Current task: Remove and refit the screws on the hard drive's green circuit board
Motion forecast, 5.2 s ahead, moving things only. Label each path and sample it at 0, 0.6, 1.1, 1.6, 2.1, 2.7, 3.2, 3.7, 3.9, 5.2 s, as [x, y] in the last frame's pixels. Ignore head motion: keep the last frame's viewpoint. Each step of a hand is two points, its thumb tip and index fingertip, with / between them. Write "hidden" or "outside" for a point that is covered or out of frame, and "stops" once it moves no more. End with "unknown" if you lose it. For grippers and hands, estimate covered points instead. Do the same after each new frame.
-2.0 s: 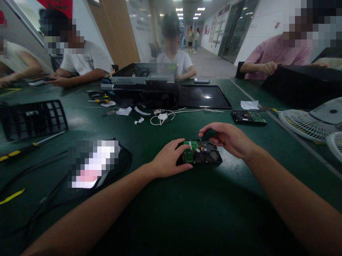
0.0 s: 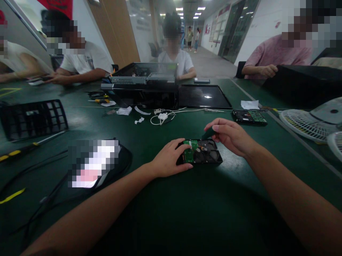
right hand: [211, 126]/[211, 128] [213, 125]/[206, 131] [212, 123]/[204, 124] [209, 127]/[207, 126] [210, 126]/[209, 128] [209, 124]/[206, 129] [209, 125]/[207, 129] [210, 126]/[203, 133] stops

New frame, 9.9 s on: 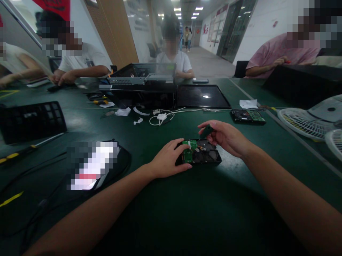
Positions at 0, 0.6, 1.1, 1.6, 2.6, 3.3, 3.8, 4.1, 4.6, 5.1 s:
left hand: [190, 167]/[191, 147] [191, 167]/[190, 147] [190, 167]/[190, 147] [179, 166]/[171, 144] [189, 168]/[191, 143] [189, 167]/[190, 147] stops
right hand: [208, 123]/[201, 127] [207, 125]/[204, 130] [208, 123]/[201, 131] [208, 124]/[202, 132] [208, 123]/[200, 129] [208, 119]/[202, 127] [212, 117]/[203, 126] [209, 122]/[201, 129] [207, 125]/[202, 132] [208, 122]/[202, 129]

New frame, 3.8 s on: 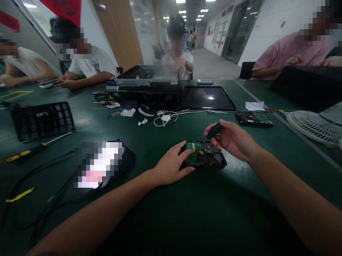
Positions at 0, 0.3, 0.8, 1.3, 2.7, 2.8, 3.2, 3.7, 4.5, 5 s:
right hand: [218, 120]/[208, 129] [215, 125]/[207, 132] [213, 127]/[208, 134] [214, 125]/[207, 132] [217, 123]/[210, 131] [217, 123]/[211, 131] [216, 123]/[206, 130] [215, 125]/[208, 134] stops

